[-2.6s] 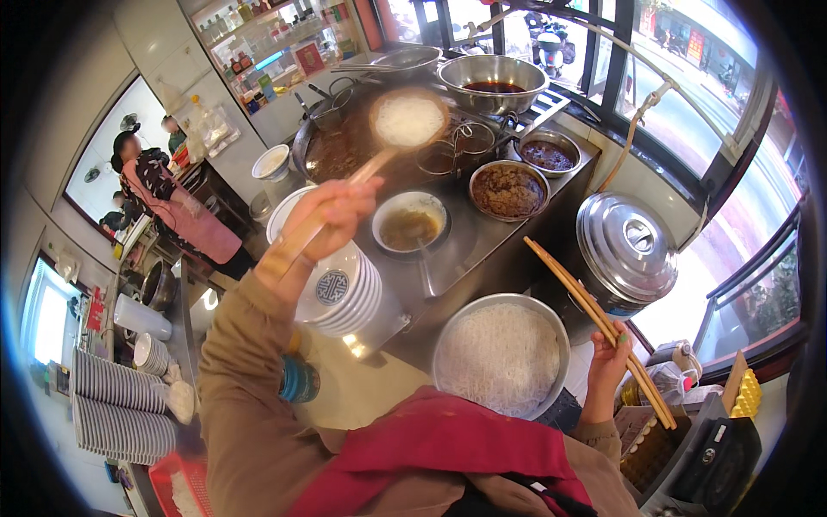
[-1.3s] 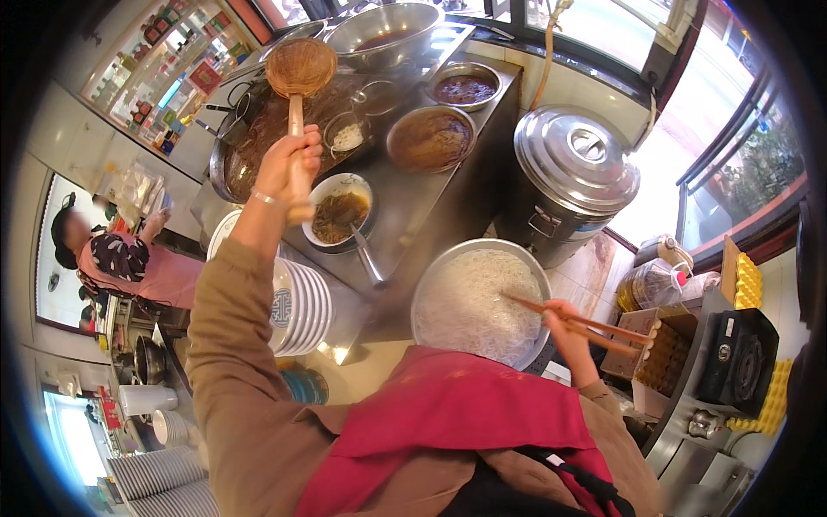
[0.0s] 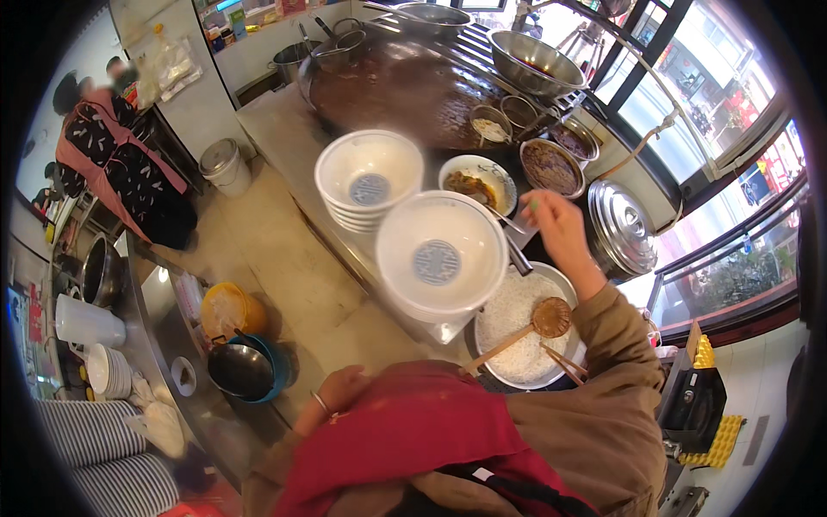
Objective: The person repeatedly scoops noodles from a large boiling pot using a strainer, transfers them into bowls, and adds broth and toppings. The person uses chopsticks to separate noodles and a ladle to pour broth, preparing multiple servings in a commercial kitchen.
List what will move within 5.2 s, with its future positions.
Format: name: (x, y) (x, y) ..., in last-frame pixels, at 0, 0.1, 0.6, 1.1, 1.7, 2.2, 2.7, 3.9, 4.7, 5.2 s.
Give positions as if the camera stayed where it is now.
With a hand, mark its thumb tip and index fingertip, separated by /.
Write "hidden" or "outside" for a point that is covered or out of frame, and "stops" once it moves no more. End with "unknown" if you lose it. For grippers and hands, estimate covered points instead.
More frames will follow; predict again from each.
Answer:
metal noodle strainer with dark handle: (491, 127) (491, 127) (491, 127) (491, 122) (466, 120) (449, 118) (444, 122) (446, 123) (425, 124) (422, 125)
white bowl with blue emblem: (370, 173) (370, 173) (370, 173) (370, 173) (370, 173) (370, 173) (370, 173) (355, 111) (283, 152) (290, 153)
portion of white rice noodles: (490, 131) (490, 131) (490, 131) (488, 126) (461, 121) (446, 120) (441, 123) (441, 126) (423, 129) (421, 128)
left hand: (368, 380)/(362, 367) (357, 373)/(354, 357) (289, 314)/(290, 308) (299, 258)/(304, 255) (273, 225)/(282, 224) (277, 211)/(287, 210) (298, 161)/(313, 157) (341, 100)/(340, 101) (253, 161)/(254, 164) (262, 161)/(262, 165)
right hand: (537, 205)/(527, 202) (539, 152)/(537, 158) (532, 137)/(544, 134) (514, 110)/(520, 103) (499, 106)/(505, 102) (480, 95)/(481, 95) (473, 97)/(473, 95) (483, 99)/(485, 99) (441, 105)/(440, 101) (441, 106)/(440, 101)

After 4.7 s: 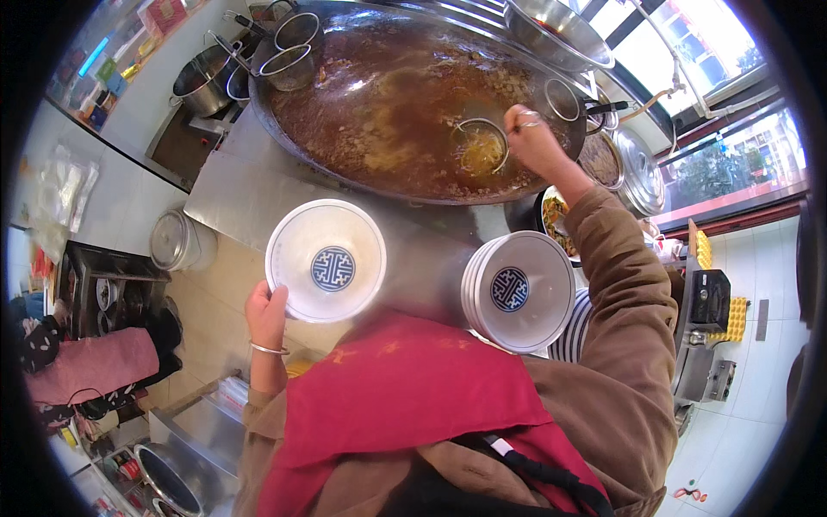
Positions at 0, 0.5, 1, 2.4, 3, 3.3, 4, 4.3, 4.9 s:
metal noodle strainer with dark handle: (482, 146) (479, 148) (478, 153) (474, 155) (469, 152) (483, 145) (482, 152) (473, 161) (475, 160)
left hand: (282, 287)/(284, 288) (293, 280)/(295, 282) (295, 281)/(295, 285) (297, 282)/(294, 282) (298, 282)/(296, 281) (296, 282)/(294, 277) (300, 282)/(299, 278) stops
right hand: (516, 130)/(516, 127) (517, 133)/(516, 128) (514, 138)/(514, 134) (534, 132)/(537, 128) (507, 145)/(509, 144) (542, 119)/(548, 119) (537, 139)/(543, 134) (526, 154)/(532, 148) (531, 146)/(537, 144)

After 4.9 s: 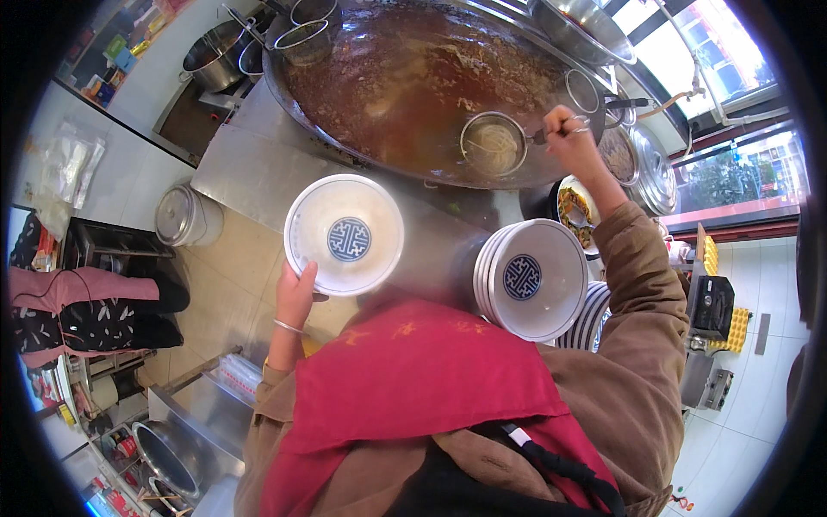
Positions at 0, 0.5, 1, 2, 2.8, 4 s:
metal noodle strainer with dark handle: (494, 143) (494, 142) (500, 138) (491, 124) (548, 67) (595, 18)
white bowl with blue emblem: (344, 235) (343, 235) (344, 236) (372, 229) (509, 120) (447, 135)
portion of white rice noodles: (491, 147) (490, 146) (494, 142) (484, 127) (510, 91) (443, 144)
left hand: (313, 263)/(308, 255) (313, 263)/(308, 258) (314, 264)/(309, 253) (315, 266)/(341, 231) (465, 95)/(498, 99) (380, 171)/(412, 130)
right hand: (551, 134)/(557, 133) (551, 135)/(556, 132) (559, 128)/(566, 126) (560, 109)/(578, 122) (615, 255)/(637, 272) (703, 163)/(723, 174)

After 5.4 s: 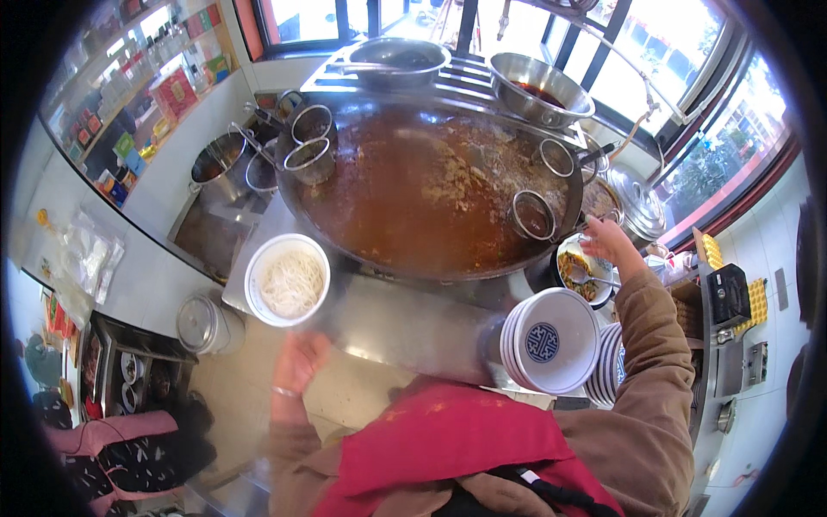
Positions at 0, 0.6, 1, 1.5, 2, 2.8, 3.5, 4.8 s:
woven scoop with wooden handle: hidden hidden (676, 355) (671, 345) (682, 308) (667, 315) (699, 343) (715, 354)
pair of long wooden chopsticks: hidden hidden (651, 336) (651, 336) (650, 331) (633, 354) (635, 400) (634, 414)
left hand: (291, 333)/(311, 331) (413, 415)/(420, 411) (518, 428)/(517, 423) (598, 395)/(599, 375) (607, 384)/(604, 386) (626, 329)/(630, 336) (638, 388)/(637, 383) (636, 399)/(636, 397)
right hand: (587, 219)/(586, 224) (696, 291)/(690, 270) (707, 406)/(697, 391) (649, 394)/(644, 390) (648, 327)/(645, 326) (650, 332)/(644, 326) (604, 324)/(599, 318) (737, 204)/(733, 192)

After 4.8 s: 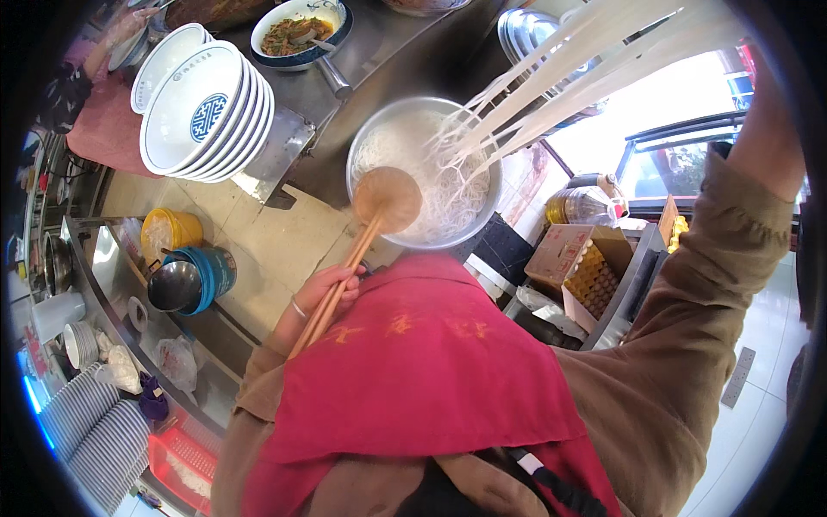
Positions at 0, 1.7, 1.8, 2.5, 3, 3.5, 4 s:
woven scoop with wooden handle: (377, 220) (358, 135) (357, 138) (382, 166) (376, 159) (402, 125) (363, 169)
pair of long wooden chopsticks: (336, 291) (321, 272) (321, 271) (331, 272) (327, 286) stops
portion of white rice noodles: (543, 90) (389, 153) (389, 153) (398, 147) (394, 167) (394, 152) (381, 156)
left hand: (349, 270)/(361, 272) (345, 241)/(366, 238) (347, 238)/(368, 236) (355, 235)/(373, 236) (350, 253)/(370, 249) (341, 255)/(364, 249) (346, 245)/(366, 243)
right hand: outside (459, 143)/(459, 164) (460, 140)/(461, 161) outside/(632, 22) (478, 142)/(478, 152) (443, 140)/(416, 169) (503, 79)/(494, 103)

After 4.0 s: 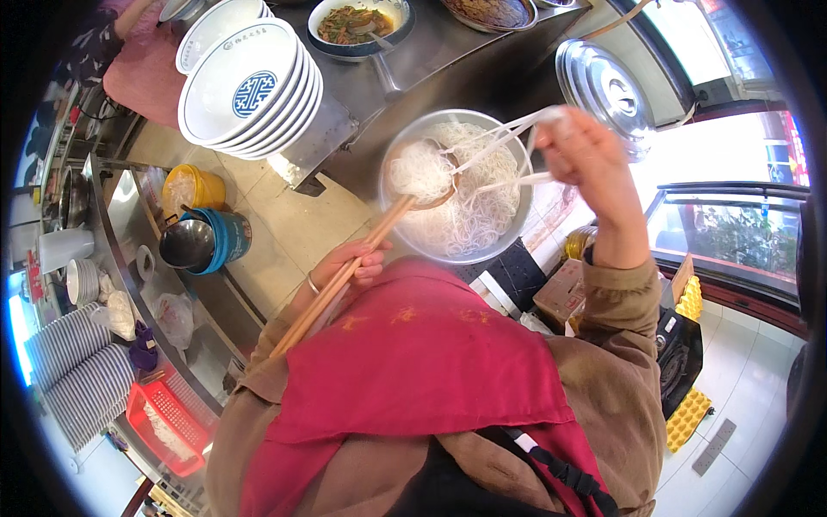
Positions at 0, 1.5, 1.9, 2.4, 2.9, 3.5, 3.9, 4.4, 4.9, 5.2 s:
woven scoop with wooden handle: (407, 196) (422, 210) (418, 212) (411, 206) (404, 198) (404, 191) (409, 186) (444, 188) (469, 175) (312, 35)
pair of long wooden chopsticks: (341, 277) (353, 282) (349, 284) (345, 284) (335, 282) (335, 277) (335, 277) (375, 257) (661, 217) (680, 114)
portion of white rice noodles: (421, 171) (439, 185) (433, 186) (428, 178) (419, 169) (419, 159) (425, 157) (456, 159) (506, 133) outside
left hand: (368, 246)/(388, 248) (372, 267)/(392, 266) (374, 261)/(395, 263) (363, 266)/(384, 266) (355, 257)/(380, 256) (353, 253)/(381, 251) (361, 245)/(387, 244) (415, 216)/(426, 230) (449, 235)/(478, 214) (234, 136)/(307, 117)
right hand: (558, 124)/(543, 145) (573, 97)/(534, 73) (724, 103)/(715, 96) (491, 180)/(490, 181) (492, 174)/(489, 180) (464, 213)/(470, 195) (455, 199)/(453, 206) (458, 207)/(447, 185) (599, 188)/(592, 178) (734, 234)/(727, 194)

